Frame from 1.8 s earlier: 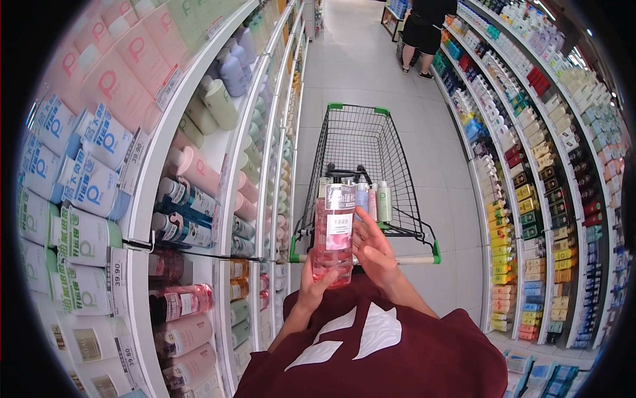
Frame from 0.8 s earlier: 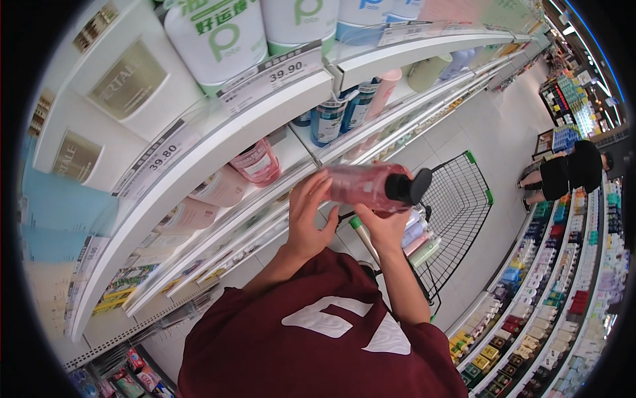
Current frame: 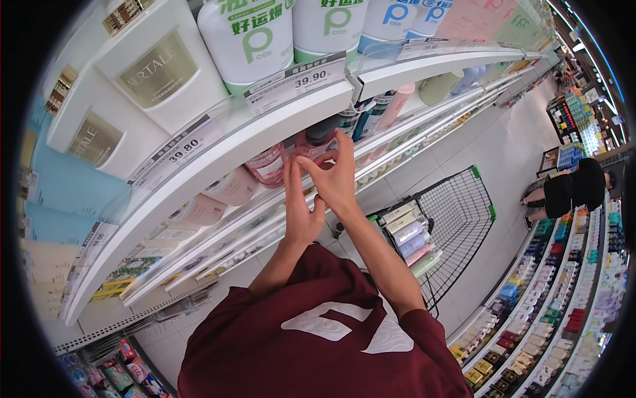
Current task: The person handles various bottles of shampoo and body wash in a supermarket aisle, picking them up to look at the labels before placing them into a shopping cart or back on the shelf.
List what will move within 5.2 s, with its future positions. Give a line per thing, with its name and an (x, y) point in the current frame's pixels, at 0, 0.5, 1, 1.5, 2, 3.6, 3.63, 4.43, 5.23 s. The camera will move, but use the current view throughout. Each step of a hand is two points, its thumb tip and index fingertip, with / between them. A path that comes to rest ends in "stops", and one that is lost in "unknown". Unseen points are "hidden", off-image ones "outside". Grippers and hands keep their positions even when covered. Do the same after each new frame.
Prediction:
clear pink bottle with black pump: (317, 144) (304, 136) (307, 142) stops
black wire shopping cart with green corners: (434, 231) (434, 231) (434, 231) (437, 232) (435, 230) (451, 207) (452, 206) (457, 201) (456, 201)
pale green pump bottle: (425, 264) (425, 264) (425, 264) (425, 264) (425, 264) (425, 264) (425, 264) (442, 243) (438, 244)
left hand: (320, 191)/(294, 157) (313, 192)/(291, 153) (314, 193)/(295, 156) (345, 224)/(350, 205) (386, 257)/(394, 247) (420, 233)/(423, 224) (420, 233)/(424, 225) (431, 233)/(432, 227) (434, 232)/(435, 226)
right hand: (301, 160)/(333, 129) (297, 155)/(324, 124) (366, 208)/(374, 193) (414, 296)/(426, 295) (401, 287)/(407, 286) (438, 260)/(436, 257) (443, 258)/(439, 253) (454, 223)/(466, 222) (449, 227)/(458, 227)

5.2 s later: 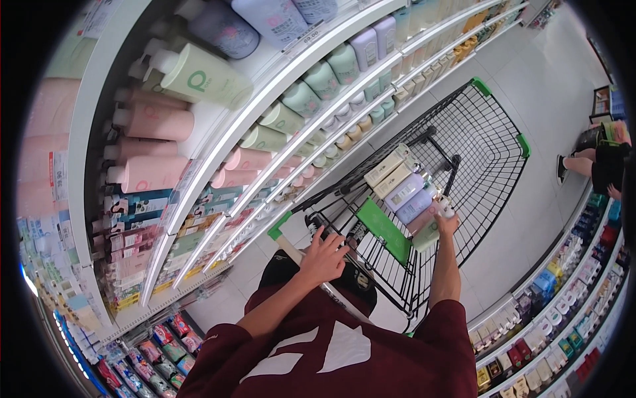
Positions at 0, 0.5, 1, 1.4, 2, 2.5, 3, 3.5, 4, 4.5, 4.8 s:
black wire shopping cart with green corners: (421, 191) (411, 199) (412, 193) (435, 183) (451, 188) (456, 192) (460, 207) (460, 212) (469, 217) stops
pale green pump bottle: (429, 233) (438, 227) (448, 223) (428, 228) (394, 214) (393, 212) (392, 212) (390, 211) (394, 212) (395, 213) (400, 216)
left hand: (343, 259)/(347, 250) (350, 250)/(351, 243) (360, 239)/(361, 230) (363, 220)/(367, 209) (363, 207)/(367, 199) (367, 218)/(372, 210) (367, 235)/(372, 227) (374, 244)/(376, 238) (385, 266)/(396, 233) (390, 271)/(394, 234) (395, 274)/(401, 236)
right hand: (437, 215)/(454, 213) (431, 221)/(444, 217) (442, 244)/(467, 240) (437, 287)/(471, 275) (420, 233)/(425, 228) (417, 234)/(424, 225) (418, 242)/(428, 233) (406, 244)/(426, 231) (411, 251)/(435, 240) (388, 274)/(421, 258) (391, 277)/(428, 261)

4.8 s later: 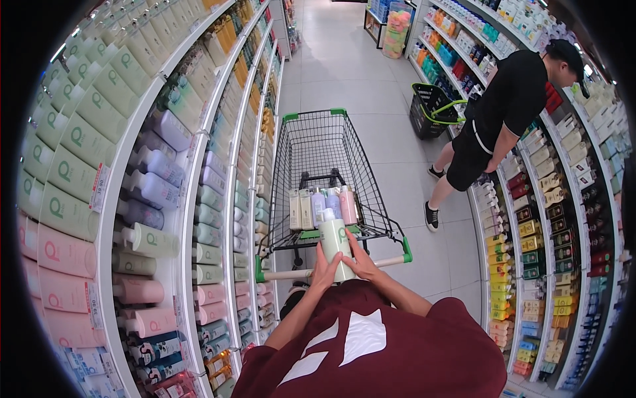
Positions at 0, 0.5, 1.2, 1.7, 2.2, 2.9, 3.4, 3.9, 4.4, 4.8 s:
left hand: (340, 254)/(322, 238) (335, 252)/(322, 236) (332, 252)/(320, 236) (330, 252)/(320, 237) (329, 253)/(319, 238) (325, 252)/(318, 237) (325, 251)/(320, 237) (324, 252)/(317, 235) (321, 247)/(321, 236) (322, 247)/(321, 236)

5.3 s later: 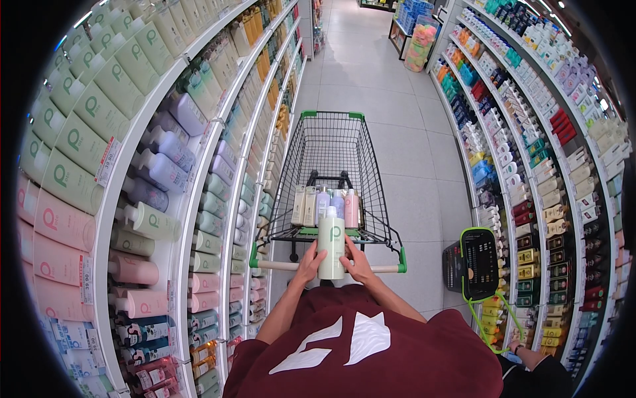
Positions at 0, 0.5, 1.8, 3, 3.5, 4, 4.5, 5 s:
left hand: (325, 252)/(324, 237) (323, 250)/(324, 236) (321, 241)/(324, 235) (323, 240)/(322, 229) stops
right hand: (339, 259)/(346, 233) (340, 257)/(346, 231) (339, 253)/(345, 228) (337, 250)/(344, 227) (338, 249)/(344, 227) (340, 246)/(343, 228) (341, 253)/(343, 235) (345, 273)/(347, 251)

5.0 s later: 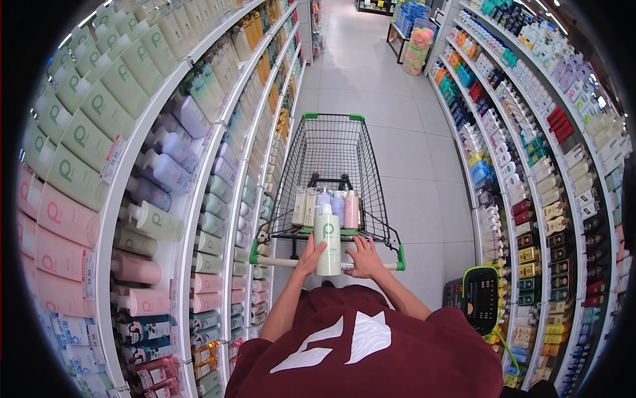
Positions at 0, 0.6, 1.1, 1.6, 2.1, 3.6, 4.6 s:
pale green pump bottle: (327, 243) (325, 243) (324, 244) (324, 247) (324, 249) (324, 259) (331, 262)
left hand: (324, 242)/(319, 228) (324, 245)/(316, 229) (323, 245)/(317, 231) (322, 248)/(316, 233) (323, 251)/(318, 236) (322, 262)/(317, 245) (330, 266)/(322, 247)
right hand: (346, 273)/(348, 251) (349, 270)/(349, 254) (346, 273)/(344, 254) (348, 274)/(349, 260) (347, 268)/(345, 248) (335, 264)/(338, 248) (343, 266)/(344, 253)

